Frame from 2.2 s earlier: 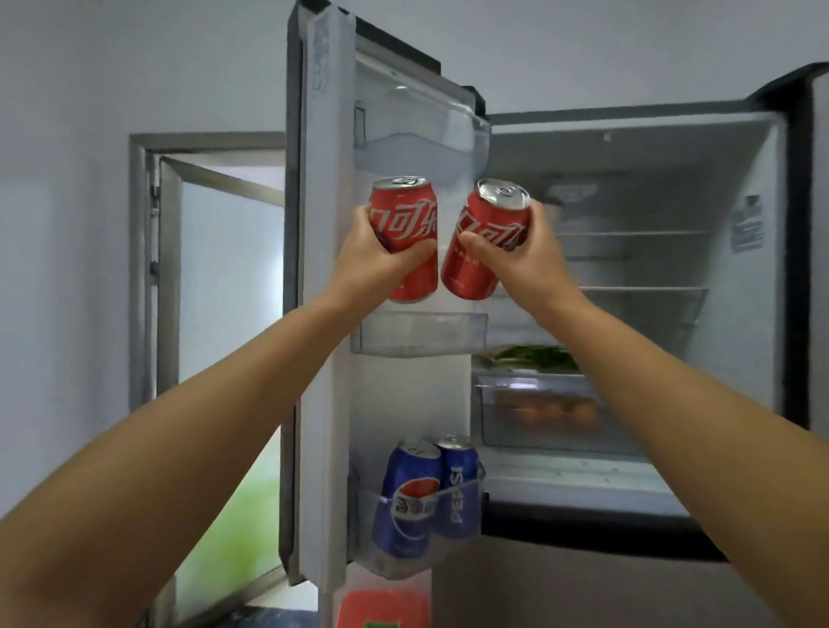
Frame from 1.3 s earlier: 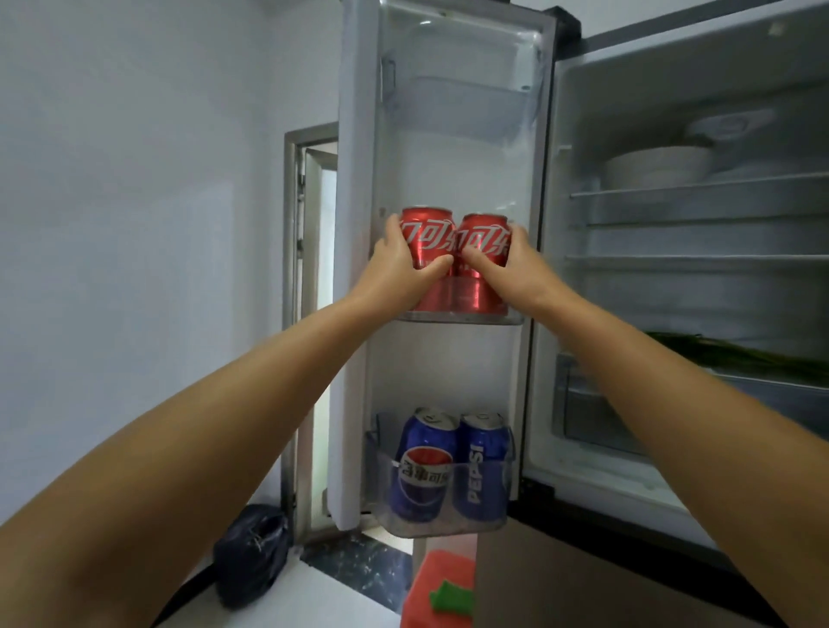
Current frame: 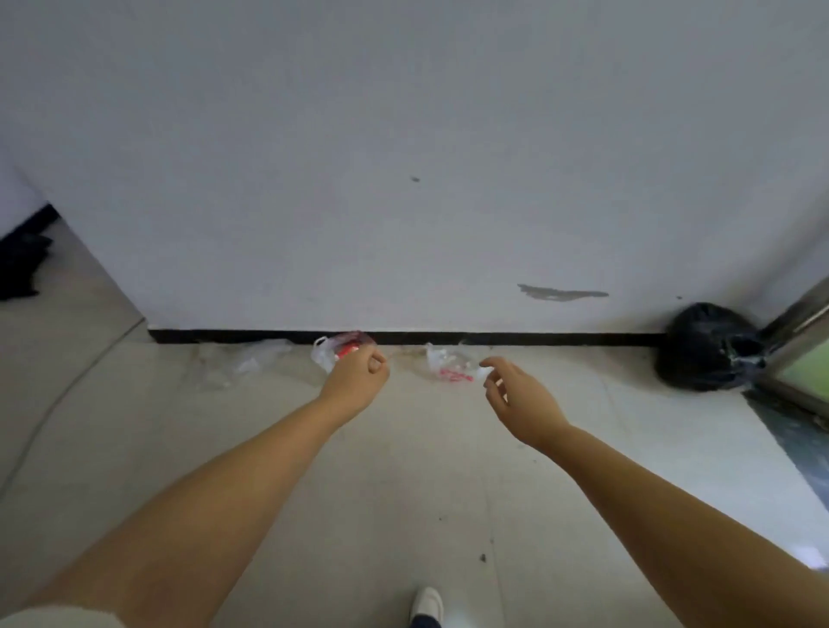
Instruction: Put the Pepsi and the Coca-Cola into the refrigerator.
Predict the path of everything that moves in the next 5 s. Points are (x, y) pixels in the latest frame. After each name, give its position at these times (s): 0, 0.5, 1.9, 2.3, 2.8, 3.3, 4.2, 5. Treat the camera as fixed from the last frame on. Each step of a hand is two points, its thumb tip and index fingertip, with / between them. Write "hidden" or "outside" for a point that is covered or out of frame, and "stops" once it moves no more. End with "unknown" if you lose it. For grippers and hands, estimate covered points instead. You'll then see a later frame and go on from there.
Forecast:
red Coca-Cola can: (347, 350) (347, 350) (349, 347) (352, 353) (352, 359) (340, 348) (405, 254) outside
red Coca-Cola can: hidden (323, 313) (356, 376) (354, 368) (360, 367) (357, 348) (414, 294) hidden
left hand: (381, 366)/(386, 367) (294, 317)/(295, 323) (345, 349)/(349, 347) (354, 358)/(352, 341) (357, 364)/(348, 351) (346, 346)/(337, 341) (407, 263)/(419, 250) outside
right hand: (487, 379)/(480, 362) (377, 312)/(373, 308) (358, 383)/(365, 375) (354, 374)/(359, 366) (356, 362)/(373, 367) (352, 343)/(359, 347) (413, 291)/(429, 298) unknown

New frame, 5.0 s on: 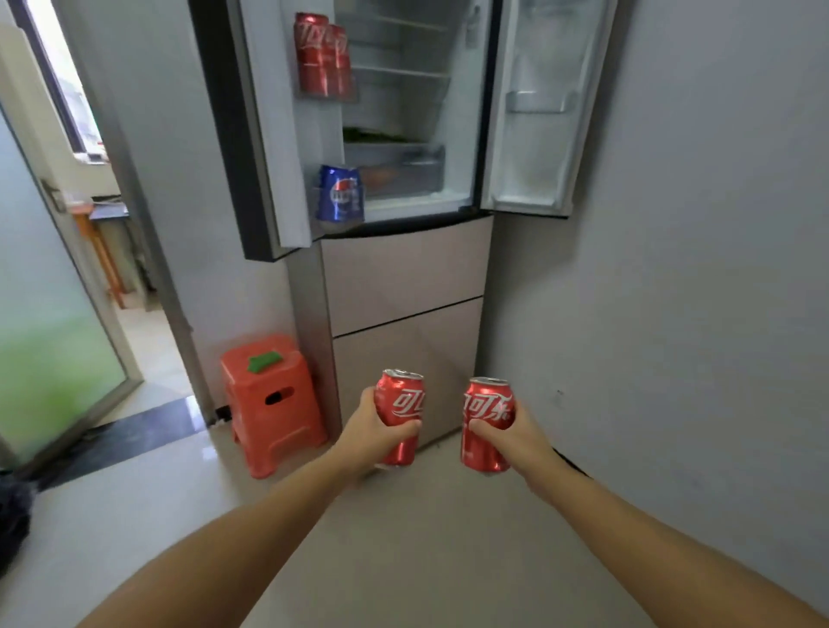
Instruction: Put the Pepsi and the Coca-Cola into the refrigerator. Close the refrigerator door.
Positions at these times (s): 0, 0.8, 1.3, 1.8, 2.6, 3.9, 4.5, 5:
red Coca-Cola can: (399, 417) (493, 192) (517, 70) (529, 79) (523, 83) stops
red Coca-Cola can: (487, 423) (551, 187) (567, 70) (557, 80) (546, 79) stops
left refrigerator door: (285, 84) (285, 84) hidden hidden hidden (321, 74) (386, 76) (365, 79)
left hand: (422, 426)/(395, 390) (506, 196)/(493, 176) (531, 71)/(514, 56) (544, 75)/(525, 61) (514, 119)/(491, 100) (363, 163)/(349, 126) (429, 129)/(433, 87) (423, 130)/(422, 98)
right hand: (466, 427)/(485, 400) (538, 186)/(558, 171) (555, 72)/(574, 56) (544, 76)/(567, 63) (534, 112)/(547, 86) (388, 187)/(384, 196) (430, 170)/(438, 142) (413, 173)/(422, 144)

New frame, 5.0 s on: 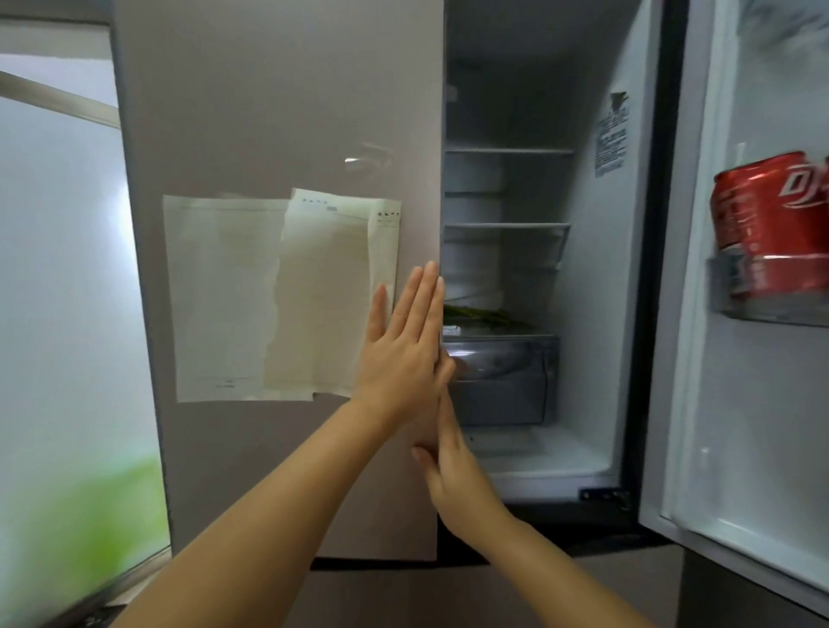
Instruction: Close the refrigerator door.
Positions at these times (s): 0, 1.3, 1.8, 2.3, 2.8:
right refrigerator door: (751, 259) outside outside (587, 221) (578, 221)
left hand: (442, 343)/(434, 277) outside (656, 322)/(663, 245) (492, 354)/(515, 308) (455, 333)/(473, 293)
right hand: (409, 443)/(440, 374) outside outside (465, 411)/(534, 356) (461, 401)/(484, 354)

